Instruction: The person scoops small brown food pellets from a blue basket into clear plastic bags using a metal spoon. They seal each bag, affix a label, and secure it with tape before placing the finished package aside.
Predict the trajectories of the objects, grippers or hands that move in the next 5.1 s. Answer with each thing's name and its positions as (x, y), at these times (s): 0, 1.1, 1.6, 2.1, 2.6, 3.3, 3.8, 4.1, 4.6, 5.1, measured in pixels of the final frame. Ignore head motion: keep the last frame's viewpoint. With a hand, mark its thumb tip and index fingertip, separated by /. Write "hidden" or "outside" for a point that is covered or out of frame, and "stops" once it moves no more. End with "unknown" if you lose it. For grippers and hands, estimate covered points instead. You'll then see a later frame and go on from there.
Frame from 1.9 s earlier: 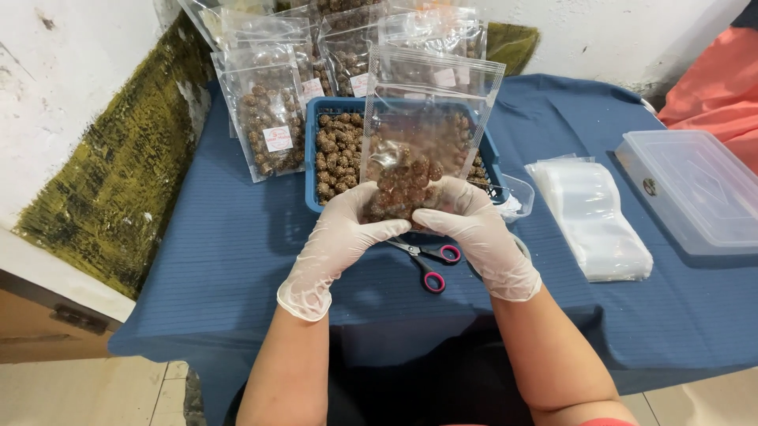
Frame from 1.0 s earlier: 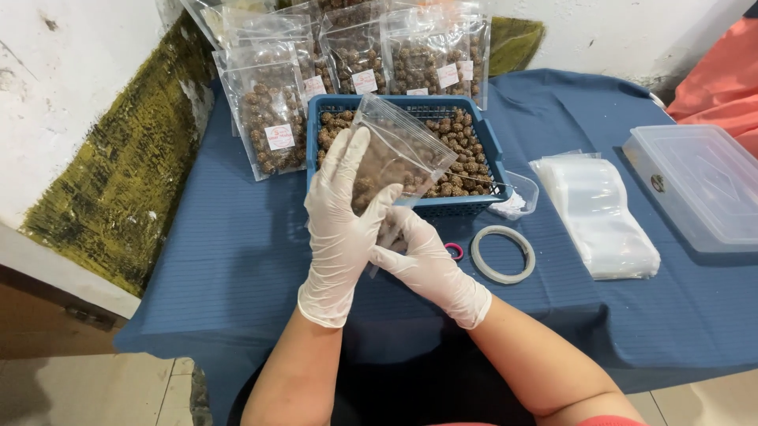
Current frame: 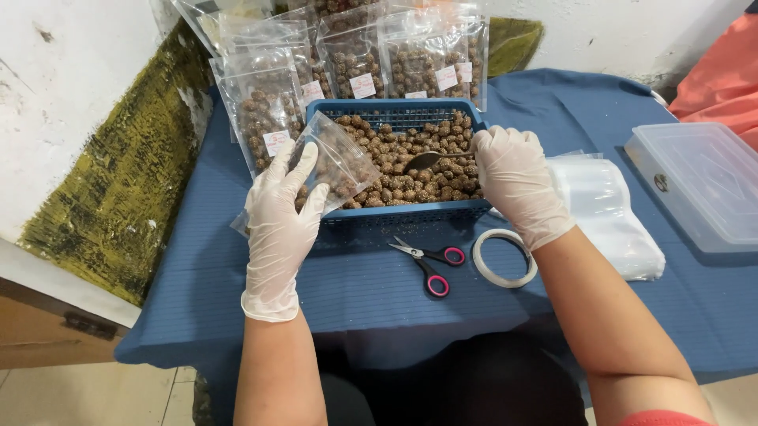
metal spoon: (448, 156) (427, 156) (413, 138) (428, 123) (424, 151) (387, 138) (427, 158) (431, 153) (383, 145) (448, 168)
left hand: (323, 186)/(312, 144) (333, 191)/(326, 156) (335, 190)/(326, 158) (334, 190)/(324, 157) (333, 190)/(325, 157) (334, 190)/(324, 157) (334, 190)/(324, 158) (334, 191)/(326, 158) (333, 191)/(325, 158) (325, 177)/(221, 129)
right hand: (483, 151)/(482, 153) (444, 156)/(445, 149) (435, 137)/(437, 128) (460, 116)/(457, 117) (451, 145)/(444, 142) (426, 130)/(421, 131) (449, 150)/(444, 147) (457, 148)/(450, 144) (422, 137)/(419, 133) (489, 166)/(481, 168)

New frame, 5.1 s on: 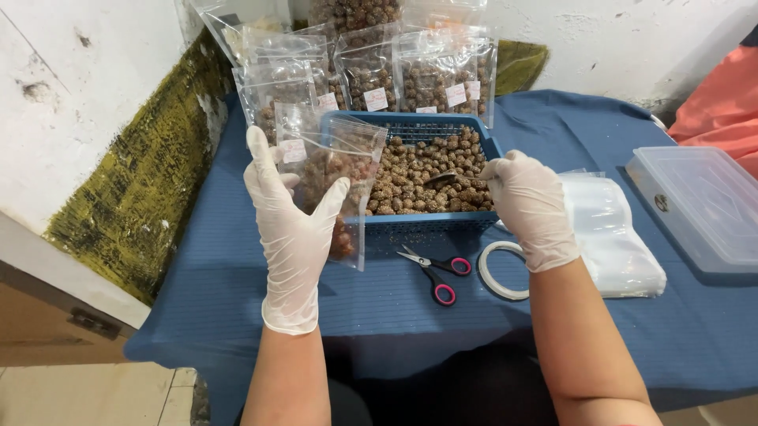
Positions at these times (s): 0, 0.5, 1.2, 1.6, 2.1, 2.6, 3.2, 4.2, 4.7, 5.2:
clear zip bag of brown pellets: (328, 183) (395, 196) (426, 188) (450, 206) (422, 168) (418, 159) (423, 167) (385, 192) (369, 194) (354, 186)
metal spoon: (462, 176) (522, 199) (522, 199) (522, 199) (522, 199) (522, 199) (522, 199) (522, 199) (522, 199) (473, 178)
left hand: (342, 182)/(250, 132) (398, 199)/(333, 139) (425, 241)/(400, 168) (472, 266)/(437, 213) (430, 240)/(396, 188) (426, 251)/(405, 186) (421, 232)/(409, 198) (408, 213)/(372, 151) (387, 200)/(370, 165) (369, 190)/(353, 159)
right hand: (497, 178)/(488, 179) (431, 208)/(422, 202) (458, 194)/(448, 190) (453, 199)/(454, 182) (437, 218)/(443, 195) (415, 235)/(417, 215) (410, 231)/(413, 207) (424, 214)/(418, 197) (441, 206)/(439, 178) (493, 182)/(493, 184)

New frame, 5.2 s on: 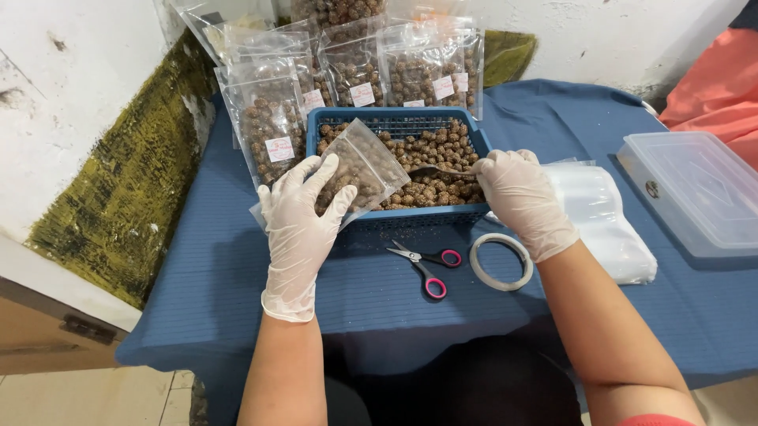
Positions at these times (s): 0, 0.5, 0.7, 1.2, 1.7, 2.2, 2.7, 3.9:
metal spoon: (454, 173) (430, 152) (431, 159) (429, 150) (391, 143) (413, 124) (422, 155) (391, 142)
right hand: (480, 176)/(481, 177) (457, 149)/(452, 151) (457, 149)/(450, 153) (465, 145)/(453, 140) (434, 128)/(425, 126) (456, 112)/(453, 115) (447, 150)/(445, 148) (440, 134)/(438, 132)

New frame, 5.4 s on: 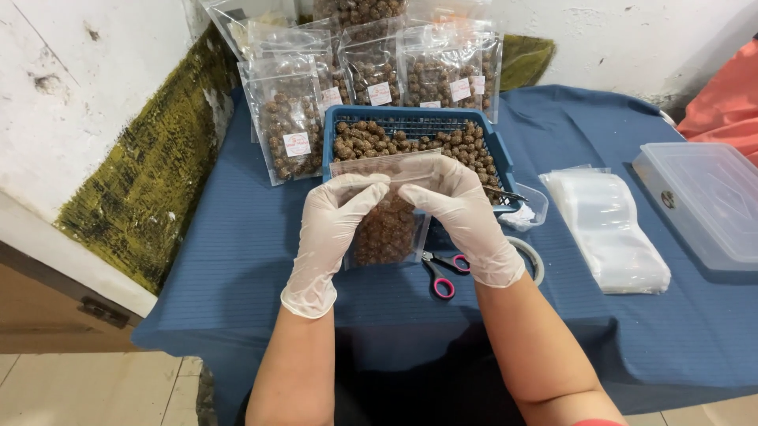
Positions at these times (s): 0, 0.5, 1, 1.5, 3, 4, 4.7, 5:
clear zip bag of brown pellets: (386, 211) (398, 212) (387, 182) (386, 154) (398, 222) (396, 222) (435, 251) (435, 247)
left hand: (388, 188)/(386, 178) (395, 190)/(394, 178) (394, 199)/(382, 172) (401, 207)/(385, 169) (399, 200)/(398, 185) (382, 202)/(380, 191) (430, 247)/(433, 245) (430, 238)/(434, 246)
right hand: (396, 186)/(397, 163) (414, 182)/(411, 170) (396, 207)/(397, 181) (383, 220)/(383, 193) (410, 207)/(408, 184) (413, 208)/(421, 161) (438, 247)/(443, 240) (439, 230)/(442, 233)

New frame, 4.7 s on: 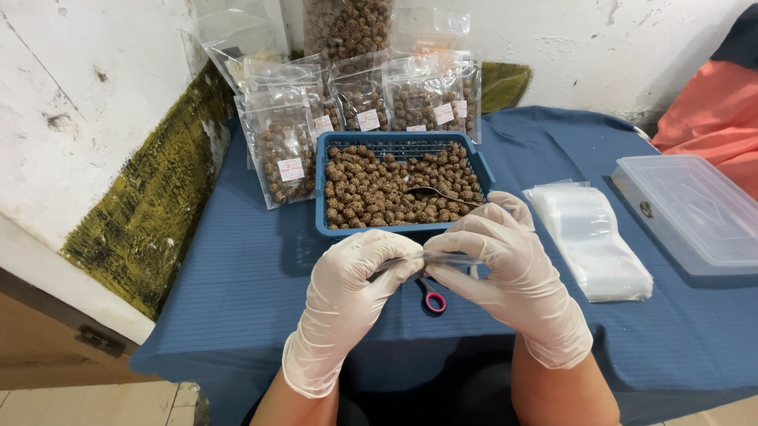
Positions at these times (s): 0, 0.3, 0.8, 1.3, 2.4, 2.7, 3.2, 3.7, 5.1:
clear zip bag of brown pellets: (422, 263) (421, 259) (414, 252) (398, 242) (398, 251) (387, 239) (392, 238) (398, 245) (411, 241)
left hand: (417, 260)/(419, 257) (416, 252)/(420, 258) (407, 247)/(403, 235) (382, 227)/(380, 230) (405, 233)/(401, 220) (392, 223)/(389, 213) (374, 222)/(370, 208) (396, 230)/(396, 222) (412, 234)/(415, 222)
right hand: (425, 260)/(429, 253) (425, 244)/(428, 246) (432, 244)/(436, 236) (447, 228)/(475, 158) (405, 233)/(408, 228) (405, 223)/(406, 216) (416, 220)/(420, 212) (399, 236)/(402, 221) (417, 229)/(421, 231)

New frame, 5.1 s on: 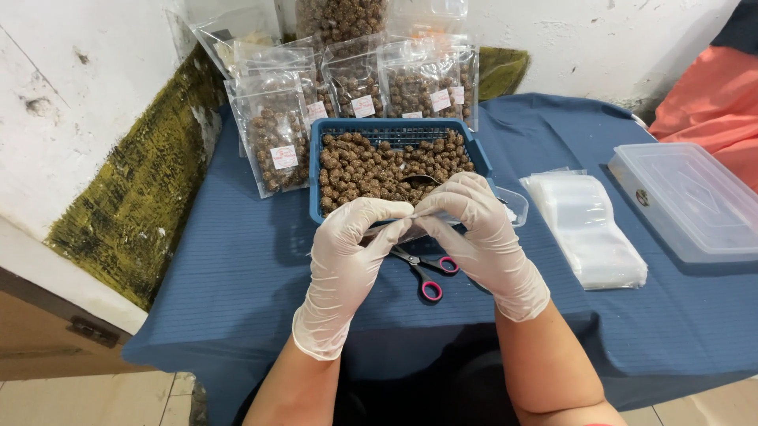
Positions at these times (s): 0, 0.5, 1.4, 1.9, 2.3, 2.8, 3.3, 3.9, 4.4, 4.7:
clear zip bag of brown pellets: (406, 228) (403, 226) (405, 233) (395, 236) (394, 246) (387, 240) (379, 238) (385, 234) (399, 240) (398, 237)
left hand: (407, 221)/(410, 209) (402, 223)/(406, 217) (401, 222)/(399, 225) (386, 212)/(380, 209) (399, 224)/(397, 205) (386, 216)/(384, 210) (369, 210)/(371, 198) (361, 203)/(363, 194) (389, 208)/(387, 204) (404, 207)/(401, 195)
right hand: (412, 216)/(417, 218) (405, 220)/(410, 217) (411, 221)/(414, 221) (414, 223)/(416, 192) (396, 229)/(401, 218) (404, 217)/(411, 210) (417, 203)/(420, 197) (415, 201)/(416, 186) (408, 206)/(411, 195) (408, 200)/(410, 194)

